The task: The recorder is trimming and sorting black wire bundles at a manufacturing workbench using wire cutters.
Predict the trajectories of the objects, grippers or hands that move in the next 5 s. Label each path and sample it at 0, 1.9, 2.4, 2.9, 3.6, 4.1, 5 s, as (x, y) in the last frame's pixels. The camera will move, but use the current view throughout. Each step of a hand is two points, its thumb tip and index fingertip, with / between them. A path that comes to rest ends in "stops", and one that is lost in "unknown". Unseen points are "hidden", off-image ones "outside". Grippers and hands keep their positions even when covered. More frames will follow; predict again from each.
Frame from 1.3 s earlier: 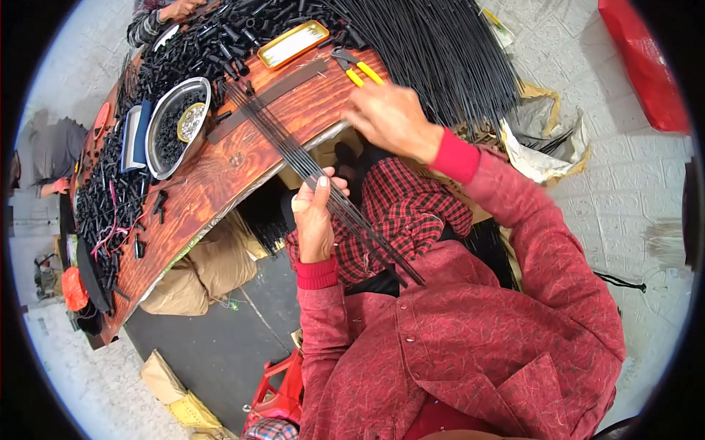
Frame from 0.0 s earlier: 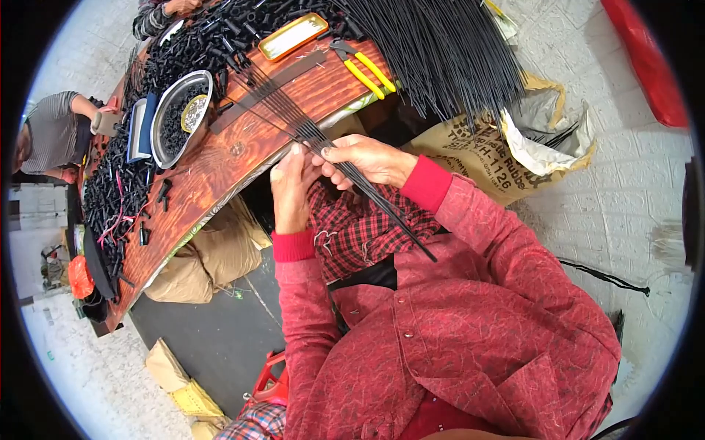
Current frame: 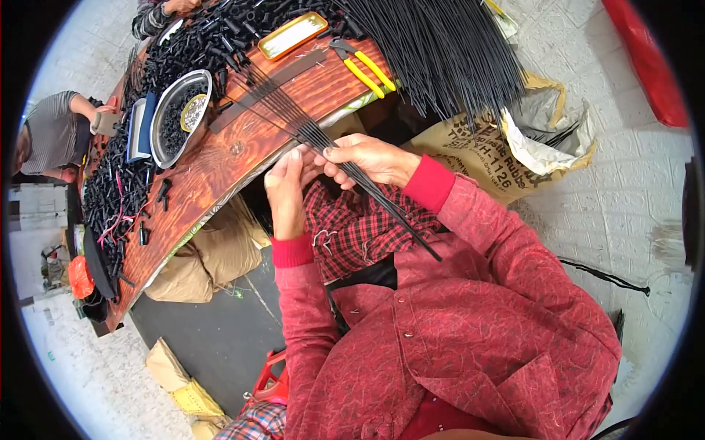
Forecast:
bundle of black umbrella ribs: (331, 152) (289, 117) (288, 133) (252, 106) (274, 142) (281, 140) (291, 141)
left hand: (296, 151)/(305, 144) (258, 103)/(258, 92) (253, 93)/(261, 75) (256, 97)/(256, 80) (261, 112)/(264, 104) (263, 132)/(280, 111) (304, 140)/(303, 103)
right hand: (324, 149)/(319, 162) (275, 124)/(275, 142) (281, 133)/(280, 149) (248, 111)/(247, 127) (290, 160)/(287, 173) (310, 168)/(309, 176) (329, 157)/(330, 149)

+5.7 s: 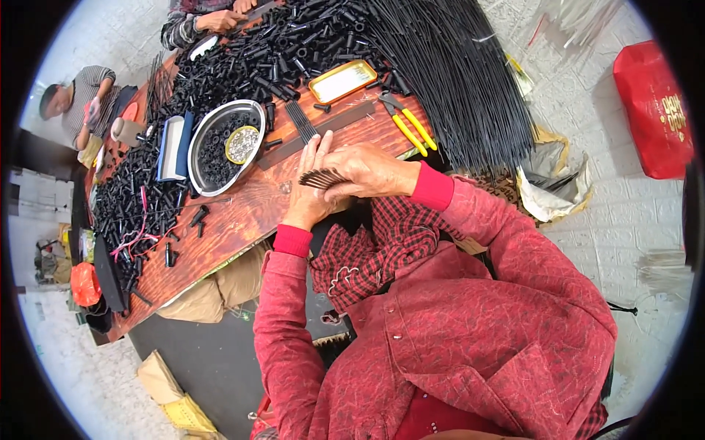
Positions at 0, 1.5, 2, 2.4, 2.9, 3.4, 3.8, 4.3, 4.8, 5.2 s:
bundle of black umbrella ribs: (325, 178) (342, 178) (316, 155) (318, 151) (331, 152) (336, 170) (343, 175) stops
thin silver wire: hidden hidden hidden hidden hidden (325, 126) (330, 136) (327, 139) (320, 143) (314, 156)
left hand: (347, 188)/(344, 149) (320, 164)/(326, 149) (331, 166)/(334, 147) (326, 164)/(330, 146) (328, 164)/(330, 145) (322, 149)/(324, 132) (327, 152)/(326, 136) (332, 153)/(330, 138) (330, 154)/(325, 140) (339, 155)/(338, 145)
right hand: (330, 199)/(321, 176) (356, 168)/(346, 156) (252, 120)/(248, 120) (335, 82)/(333, 81) (341, 80)/(340, 77) (339, 120)/(326, 119) (354, 134)/(335, 128) (345, 135)/(340, 126) (339, 142)/(334, 128) (324, 155)/(309, 142)

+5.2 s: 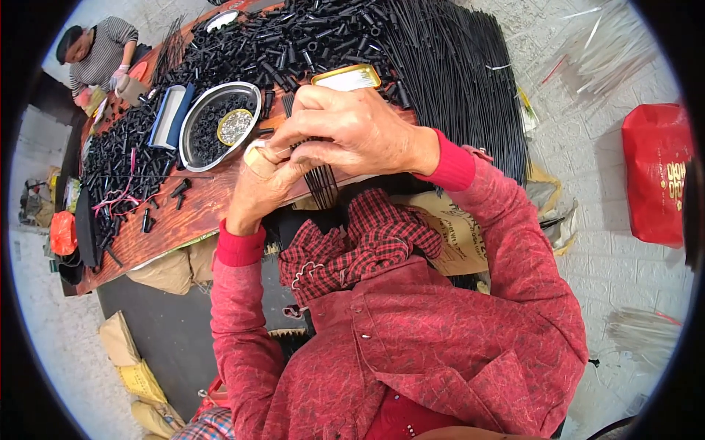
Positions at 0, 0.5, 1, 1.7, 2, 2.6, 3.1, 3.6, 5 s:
bundle of black umbrella ribs: (319, 181) (316, 174) (299, 125) (308, 173) stops
thin silver wire: (292, 156) (281, 171) (271, 187) (269, 143) (273, 150) (301, 169) (302, 173) (299, 175) (296, 181)
left hand: (320, 158)/(322, 147) (337, 187)/(333, 174) (329, 178)/(317, 142) (335, 190)/(322, 153) stops
right hand: (302, 156)/(290, 142) (292, 155)/(289, 144) (297, 186)/(296, 172) (333, 59)/(333, 60) (345, 86)/(346, 84) (335, 77)/(332, 75) (305, 90)/(296, 90) stops

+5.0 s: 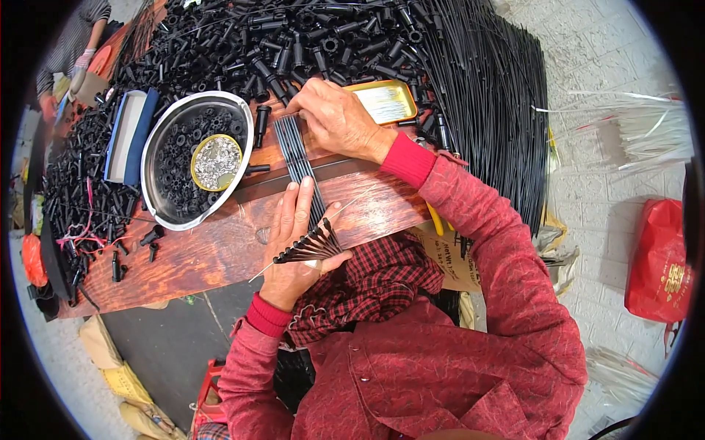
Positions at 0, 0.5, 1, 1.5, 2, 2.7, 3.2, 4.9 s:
bundle of black umbrella ribs: (319, 231) (322, 232) (322, 233) (322, 235) (322, 235) (322, 236) (323, 237) (327, 252)
thin silver wire: (301, 239) (298, 249) (300, 251) (301, 254) (300, 256) (299, 258) (298, 263) (291, 310)
right hand: (309, 111)/(297, 107) (309, 111)/(299, 108) (311, 112)/(297, 108) (311, 113)/(298, 107) (309, 115)/(301, 110) (307, 113)/(293, 110) (308, 115)/(296, 111) (294, 116)/(286, 111)

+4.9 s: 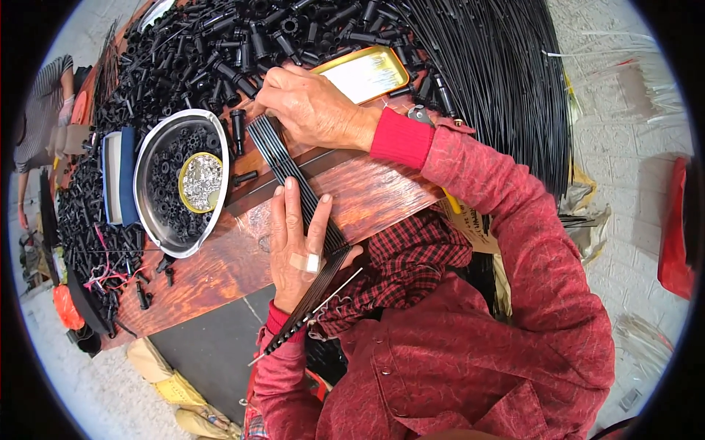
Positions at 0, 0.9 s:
bundle of black umbrella ribs: (334, 251) (317, 233)
thin silver wire: (305, 317) (272, 219)
right hand: (271, 112)/(260, 110) (322, 178)/(298, 176)

